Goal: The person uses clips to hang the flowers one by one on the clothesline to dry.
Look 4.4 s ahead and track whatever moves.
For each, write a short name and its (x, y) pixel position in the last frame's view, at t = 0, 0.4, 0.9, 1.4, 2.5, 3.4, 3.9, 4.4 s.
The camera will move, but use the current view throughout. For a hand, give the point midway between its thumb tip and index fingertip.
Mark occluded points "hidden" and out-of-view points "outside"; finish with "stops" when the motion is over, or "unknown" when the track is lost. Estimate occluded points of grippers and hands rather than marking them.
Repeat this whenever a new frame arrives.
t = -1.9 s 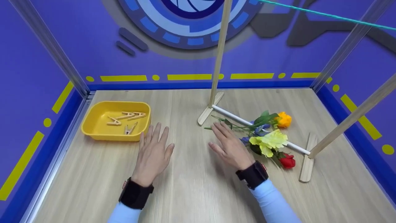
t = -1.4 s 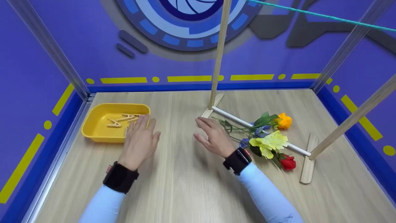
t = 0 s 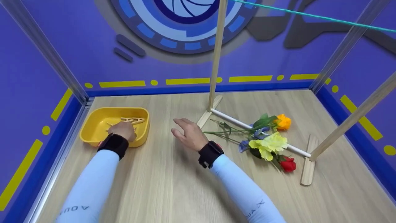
pale pink clothespin: hidden hidden hidden hidden (181, 136) (203, 149) (205, 151) (199, 149)
left hand: (134, 138) (135, 135) (134, 135) (136, 131) (179, 142) (202, 156) (208, 157) (205, 152)
right hand: (176, 126) (171, 129) (170, 132) (174, 131) (203, 133) (205, 148) (205, 153) (202, 151)

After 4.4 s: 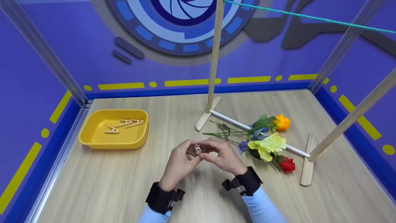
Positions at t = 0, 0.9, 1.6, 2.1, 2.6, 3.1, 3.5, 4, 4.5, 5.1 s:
pale pink clothespin: (198, 150) (183, 142) (182, 142) (182, 142) (182, 141) (175, 139) (167, 137) stops
pale yellow artificial flower: (265, 146) (265, 146) (269, 145) (272, 143) (279, 138) (271, 142) (252, 148) (244, 156) (240, 160) (241, 159)
left hand: (204, 153) (190, 144) (189, 143) (189, 143) (189, 143) (182, 141) (175, 138) stops
right hand: (201, 152) (232, 141) (239, 139) (244, 138) (251, 132) (237, 133) (222, 145) (218, 157) (214, 160) (214, 159)

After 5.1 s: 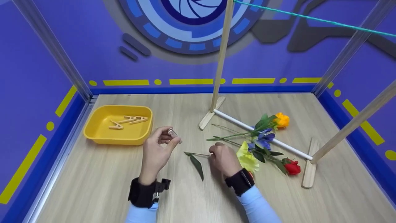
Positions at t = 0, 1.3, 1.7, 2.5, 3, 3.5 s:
pale pink clothespin: (173, 133) (173, 133) (172, 133) (185, 124) (201, 101) (225, 56)
pale yellow artificial flower: (244, 159) (247, 159) (251, 159) (259, 158) (239, 160) (247, 133)
left hand: (179, 135) (179, 135) (177, 133) (190, 126) (208, 104) (231, 65)
right hand: (217, 158) (218, 159) (223, 156) (227, 146) (232, 135) (243, 108)

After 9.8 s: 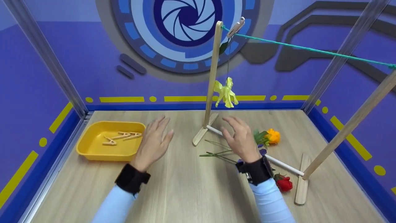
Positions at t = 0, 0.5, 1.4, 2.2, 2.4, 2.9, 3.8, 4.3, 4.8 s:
left hand: (174, 127) (175, 150) (162, 153) (142, 143) (138, 140) (138, 135) (136, 143) stops
right hand: (224, 125) (209, 147) (193, 157) (171, 147) (170, 144) (160, 143) (154, 147) (154, 147) (158, 148)

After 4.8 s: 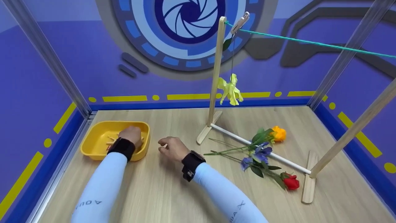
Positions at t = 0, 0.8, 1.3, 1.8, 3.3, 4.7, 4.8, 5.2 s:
cream clothespin: hidden (161, 133) (180, 147) (195, 159) (197, 157) (191, 153) stops
left hand: (141, 141) (164, 138) (184, 152) (199, 163) (198, 160) (191, 155) stops
right hand: (162, 148) (176, 145) (193, 148) (201, 159) (205, 159) (233, 148) (235, 148) (240, 149)

